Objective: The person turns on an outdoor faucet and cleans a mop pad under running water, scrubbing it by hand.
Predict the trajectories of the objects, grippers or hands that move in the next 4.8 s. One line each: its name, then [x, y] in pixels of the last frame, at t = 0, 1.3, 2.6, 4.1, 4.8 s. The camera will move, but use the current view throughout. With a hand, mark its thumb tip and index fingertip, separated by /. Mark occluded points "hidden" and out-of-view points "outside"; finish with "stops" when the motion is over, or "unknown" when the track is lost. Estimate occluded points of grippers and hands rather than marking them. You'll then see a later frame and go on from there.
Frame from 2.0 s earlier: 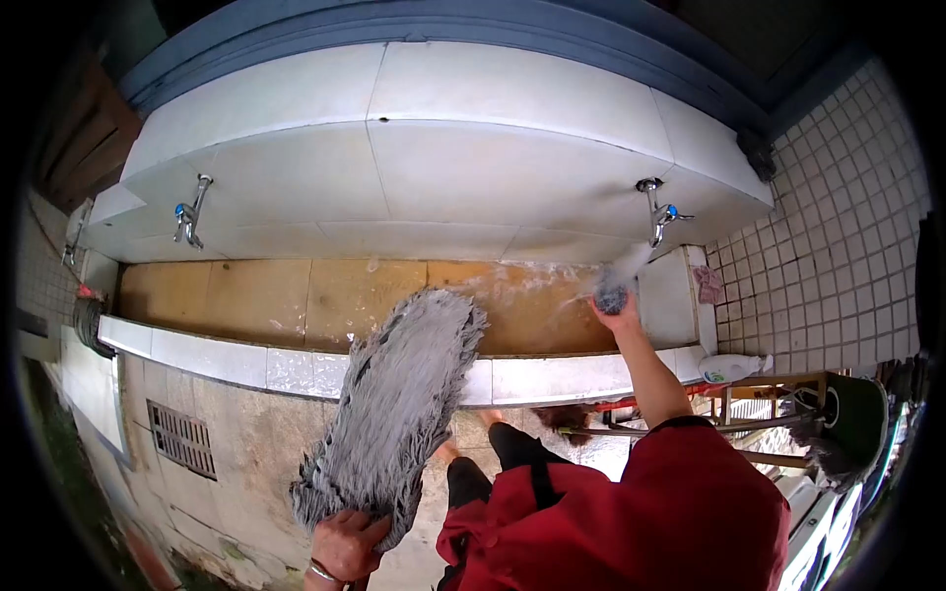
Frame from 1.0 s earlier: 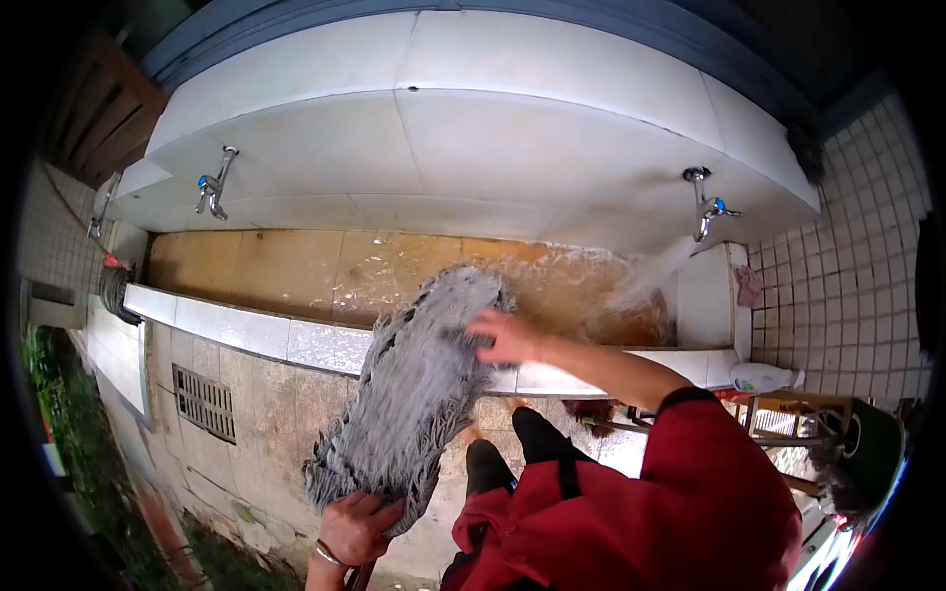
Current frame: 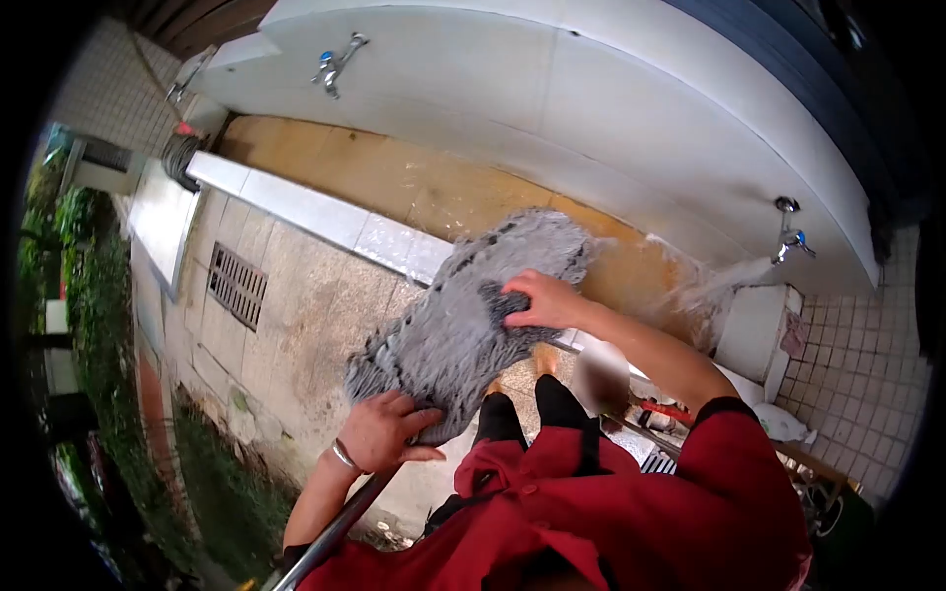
flat mop with gray pad and metal handle: [461, 325] [456, 330] [474, 315] [445, 346] [441, 340]
steel wool scrubber: [506, 306] [426, 415] [380, 380] [483, 278] [406, 412]
left hand: [434, 445]/[431, 418] [382, 411]/[383, 386] [380, 419]/[382, 393] [385, 412]/[389, 404] [386, 405]/[391, 399]
right hand: [509, 327]/[506, 296] [449, 404]/[431, 379] [421, 379]/[392, 362] [483, 294]/[467, 271] [431, 403]/[407, 381]

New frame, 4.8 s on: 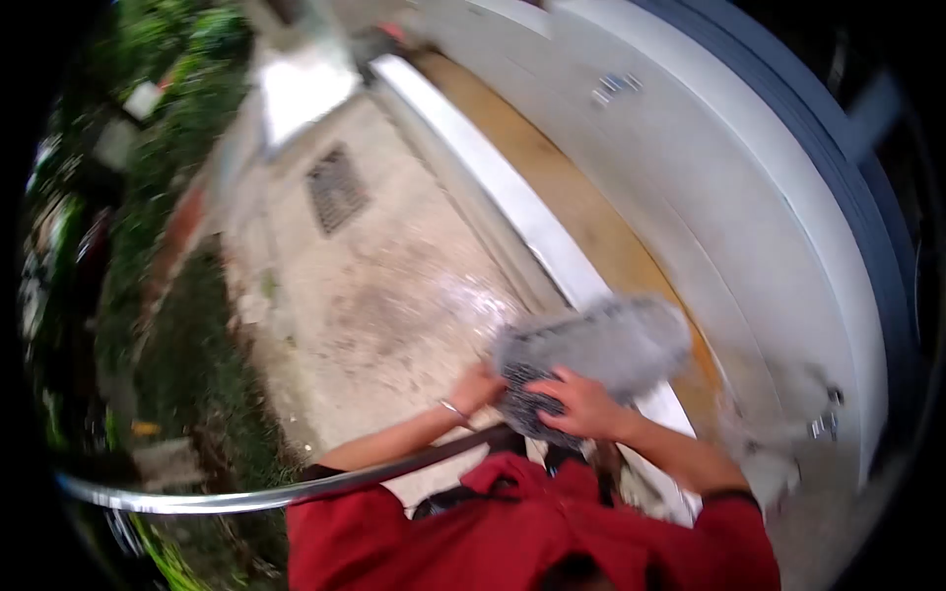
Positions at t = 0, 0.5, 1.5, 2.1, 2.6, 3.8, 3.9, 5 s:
flat mop with gray pad and metal handle: [587, 358] [594, 359] [599, 360] stops
steel wool scrubber: [535, 400] [601, 390] [625, 307] [699, 309] [655, 295] [670, 329] [689, 342] [670, 304]
left hand: [504, 384]/[507, 381] [497, 393]/[505, 381] stops
right hand: [564, 404]/[553, 375] [614, 407]/[606, 385] [629, 335]/[625, 314] [692, 320]/[696, 305] [658, 315]/[657, 295] [661, 347]/[660, 327] [675, 345]/[676, 328] [665, 325]/[666, 304]

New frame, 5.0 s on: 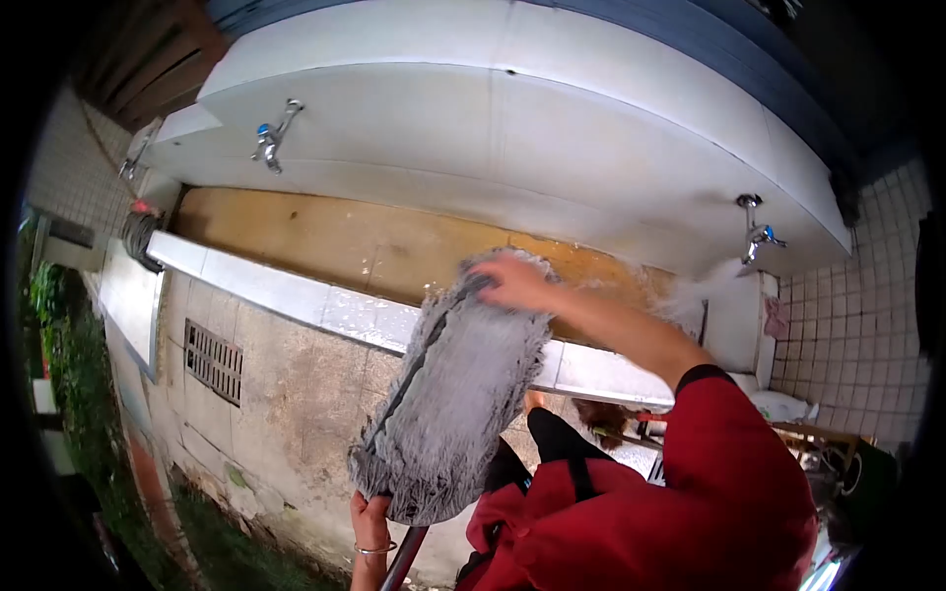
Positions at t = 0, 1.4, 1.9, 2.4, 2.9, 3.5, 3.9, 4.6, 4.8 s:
flat mop with gray pad and metal handle: [455, 390] [450, 394] [456, 392] [462, 383] [468, 386] [452, 393] [480, 406] [513, 395] [548, 382]
steel wool scrubber: [479, 281] [483, 307] [490, 261] [576, 273] [611, 322] [656, 296] [484, 326] [669, 313] [697, 297]
left hand: [385, 498]/[381, 483] [386, 501]/[384, 482] [383, 504]/[377, 483] [381, 499]/[374, 474] [379, 499]/[370, 473] [365, 519]/[356, 496] [387, 531]/[384, 495] [392, 517]/[399, 469] [420, 487]/[447, 438]
right hand: [488, 305]/[476, 283] [494, 327]/[477, 310] [497, 278]/[485, 260] [559, 281]/[553, 262] [608, 322]/[604, 305] [671, 292]/[660, 284] [529, 328]/[515, 292] [677, 302]/[669, 299] [712, 298]/[700, 291]

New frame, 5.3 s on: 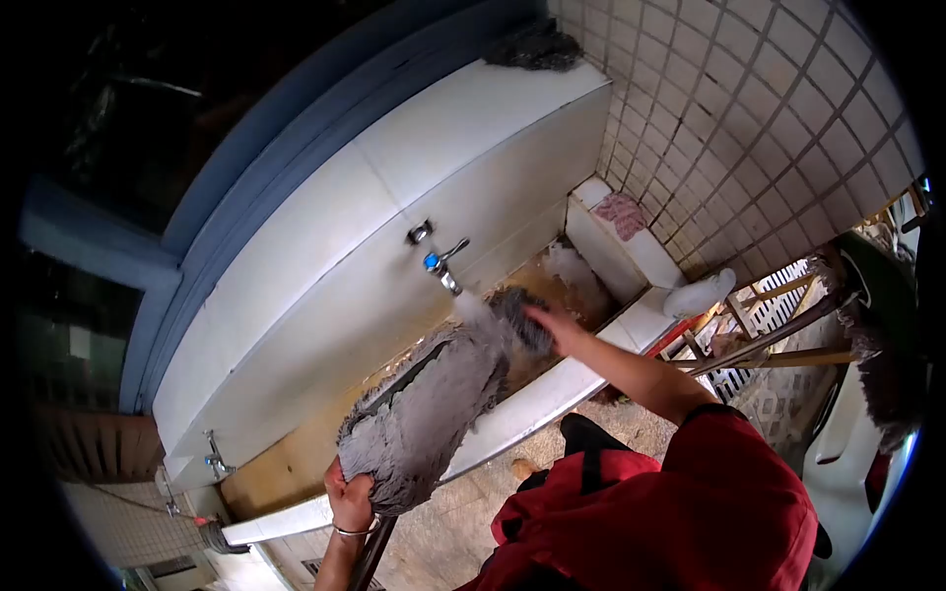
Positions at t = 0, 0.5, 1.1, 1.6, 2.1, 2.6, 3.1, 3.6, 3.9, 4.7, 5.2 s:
flat mop with gray pad and metal handle: [426, 411] [454, 405] [457, 357] [462, 338] [460, 349] [462, 349] [451, 367] [453, 356] [459, 345] [411, 407] [401, 395]
steel wool scrubber: [522, 318] [496, 302] [483, 299] [502, 128] [479, 110] [434, 131] stops
left hand: [365, 482]/[360, 447] [398, 484]/[382, 445] [410, 389]/[409, 360] [420, 369]/[425, 345] [415, 388]/[417, 366] [415, 383]/[417, 364] [418, 386]/[417, 364] [416, 383]/[416, 363] [412, 370]/[414, 359] [328, 371]/[337, 361] [348, 405]/[354, 398]
right hand: [527, 305]/[519, 302] [502, 305]/[515, 282] [481, 286]/[478, 282] [498, 130]/[505, 93] [465, 112]/[455, 88] [486, 184]/[481, 175] [446, 314]/[440, 315] [484, 338]/[477, 336] [421, 466]/[397, 456] [339, 400]/[354, 379] [369, 320]/[395, 326]

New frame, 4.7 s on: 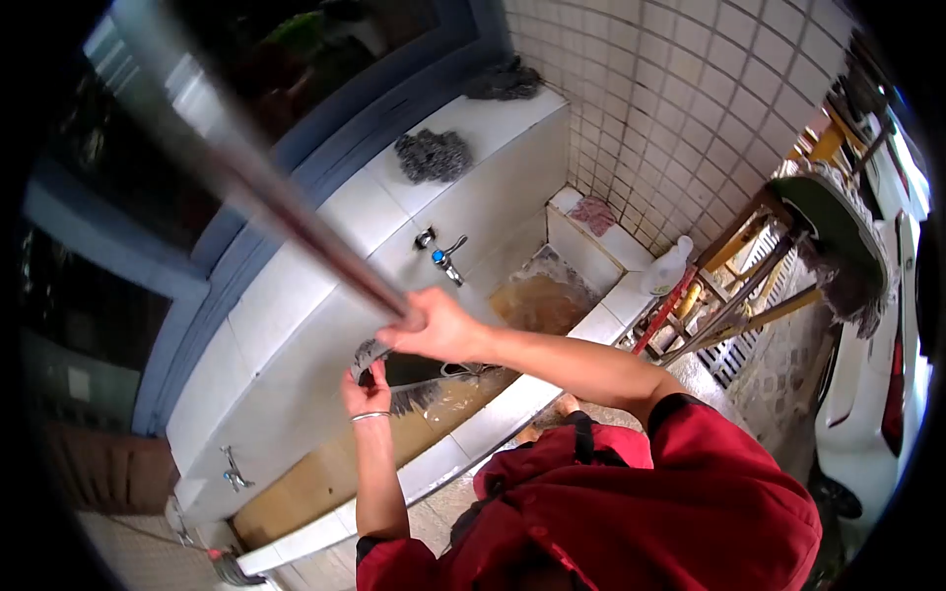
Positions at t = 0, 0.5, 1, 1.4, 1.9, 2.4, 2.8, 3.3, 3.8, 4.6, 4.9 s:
flat mop with gray pad and metal handle: [432, 372] [419, 377] [414, 363] [422, 359] [403, 384] [409, 385] [411, 378] [401, 385] [394, 392] [415, 378] [440, 376]
left hand: [351, 363]/[360, 353] [366, 408]/[371, 402] [475, 294]/[481, 294] [518, 328]/[515, 319] [499, 328]/[492, 312] [511, 320]/[503, 308] [519, 327]/[511, 314] [511, 329]/[502, 316] [498, 339]/[489, 327] [511, 336]/[509, 321] [455, 341]/[449, 337]
right hand: [382, 337]/[392, 326] [400, 285]/[420, 288] [559, 288]/[569, 288] [559, 250]/[571, 255] [427, 263]/[446, 266] [427, 297]/[460, 292] [468, 302]/[481, 289] [438, 322]/[455, 298] [444, 346]/[469, 333] [519, 294]/[516, 289] [504, 283]/[500, 289]

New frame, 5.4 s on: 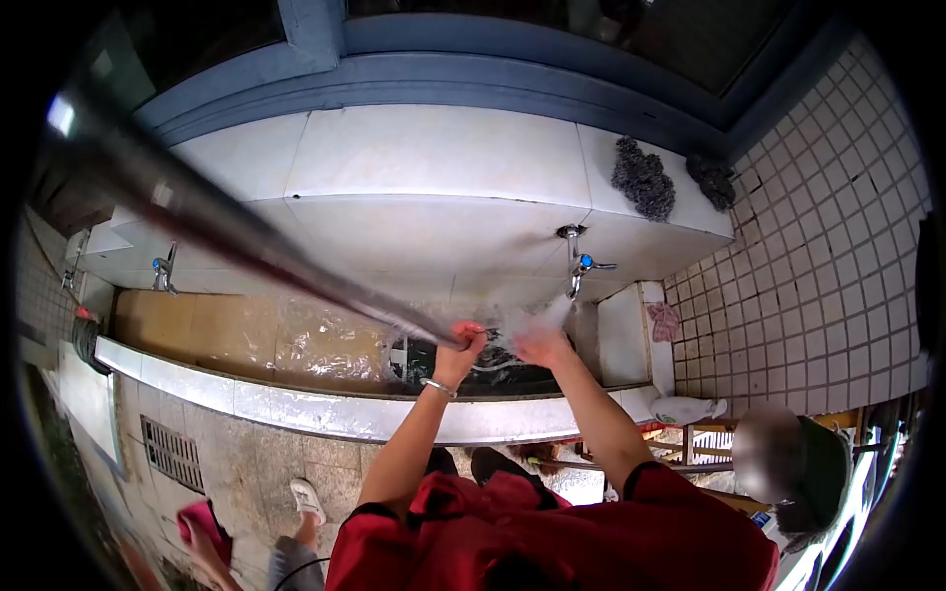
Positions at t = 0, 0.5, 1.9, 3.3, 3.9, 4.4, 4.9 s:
flat mop with gray pad and metal handle: [482, 361] [447, 369] [466, 374] [513, 331] [504, 344] [499, 349] [484, 349]
left hand: [484, 337]/[481, 332] [576, 371]/[579, 359] [593, 365]/[599, 352] [524, 320]/[530, 318] [571, 363]/[575, 353] [589, 363]/[594, 344] [573, 365]/[577, 353]
right hand: [533, 324]/[527, 324] [698, 356]/[697, 355] [698, 321]/[697, 331] [667, 350]/[678, 359] [658, 359]/[674, 360] [708, 360]/[713, 365] [687, 381]/[691, 390]

